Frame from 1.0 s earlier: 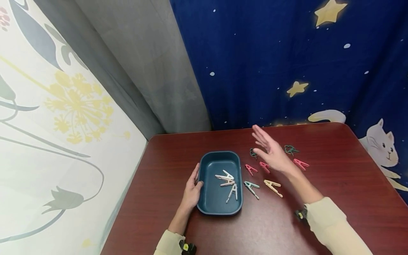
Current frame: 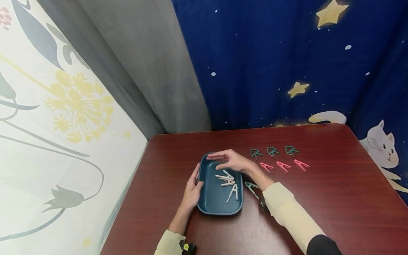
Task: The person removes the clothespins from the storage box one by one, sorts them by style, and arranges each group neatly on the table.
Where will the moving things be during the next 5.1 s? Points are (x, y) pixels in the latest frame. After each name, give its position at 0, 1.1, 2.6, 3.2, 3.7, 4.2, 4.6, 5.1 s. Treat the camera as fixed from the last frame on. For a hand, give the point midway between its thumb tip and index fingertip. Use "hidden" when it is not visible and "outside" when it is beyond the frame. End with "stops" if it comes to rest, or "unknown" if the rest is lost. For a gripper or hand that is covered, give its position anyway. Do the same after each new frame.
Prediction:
white clothespin: (227, 176) (228, 178) (210, 174) (210, 176) (210, 173) (215, 161) (235, 144) (264, 142)
right hand: (208, 163) (213, 178) (211, 167) (209, 171) (209, 168) (219, 156) (242, 143) (272, 145)

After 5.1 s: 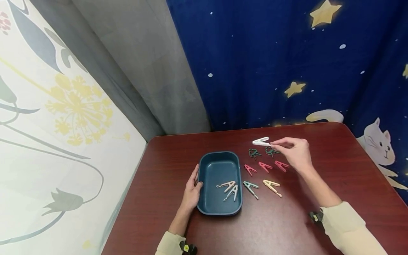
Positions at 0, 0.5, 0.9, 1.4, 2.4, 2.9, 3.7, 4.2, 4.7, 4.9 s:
white clothespin: (261, 142) (282, 148) (288, 162) (290, 178) (289, 183) stops
right hand: (269, 144) (291, 153) (296, 169) (298, 185) (298, 194) (308, 164) (246, 135) (216, 156) (208, 167) (209, 173)

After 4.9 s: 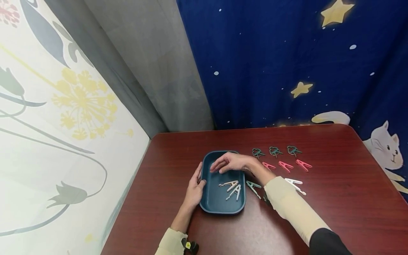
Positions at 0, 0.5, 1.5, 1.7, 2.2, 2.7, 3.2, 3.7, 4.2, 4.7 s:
pale pink clothespin: (231, 185) (231, 185) (226, 188) (225, 189) (220, 189) (215, 182) (213, 173) (229, 158) (249, 151) (276, 144)
right hand: (212, 172) (217, 182) (220, 180) (221, 181) (220, 181) (215, 176) (215, 167) (233, 155) (256, 149) (284, 145)

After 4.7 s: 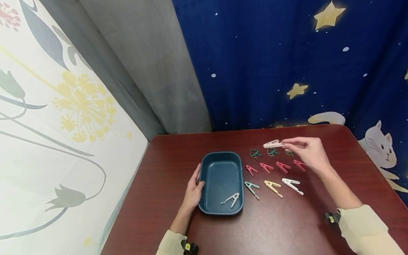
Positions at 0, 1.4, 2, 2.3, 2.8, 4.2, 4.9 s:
pale pink clothespin: (273, 144) (311, 178) (311, 182) stops
right hand: (281, 145) (321, 184) (322, 191) (322, 192) (322, 186) (224, 157) (211, 189)

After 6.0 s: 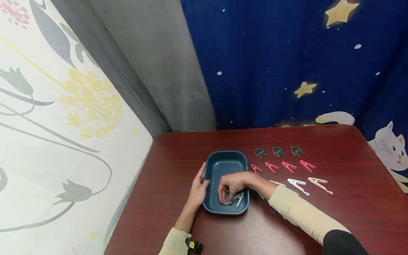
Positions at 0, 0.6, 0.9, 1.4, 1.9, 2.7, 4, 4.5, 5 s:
light gray clothespin: (238, 198) (230, 197) (224, 190) (225, 197) (219, 203) (218, 199) (252, 160) (302, 156) (339, 173)
right hand: (223, 205) (219, 202) (214, 193) (214, 192) (216, 193) (219, 194) (260, 162) (315, 160) (351, 181)

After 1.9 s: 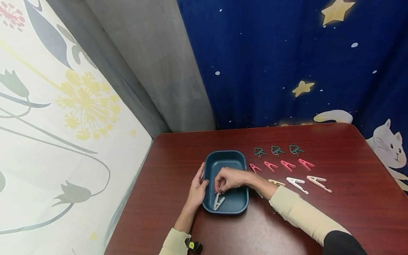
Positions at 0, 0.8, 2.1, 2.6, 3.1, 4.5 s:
light gray clothespin: (219, 203) (217, 199) (251, 159) (300, 155) (338, 172) (341, 180)
right hand: (216, 193) (218, 194) (258, 161) (313, 159) (350, 179) (357, 188)

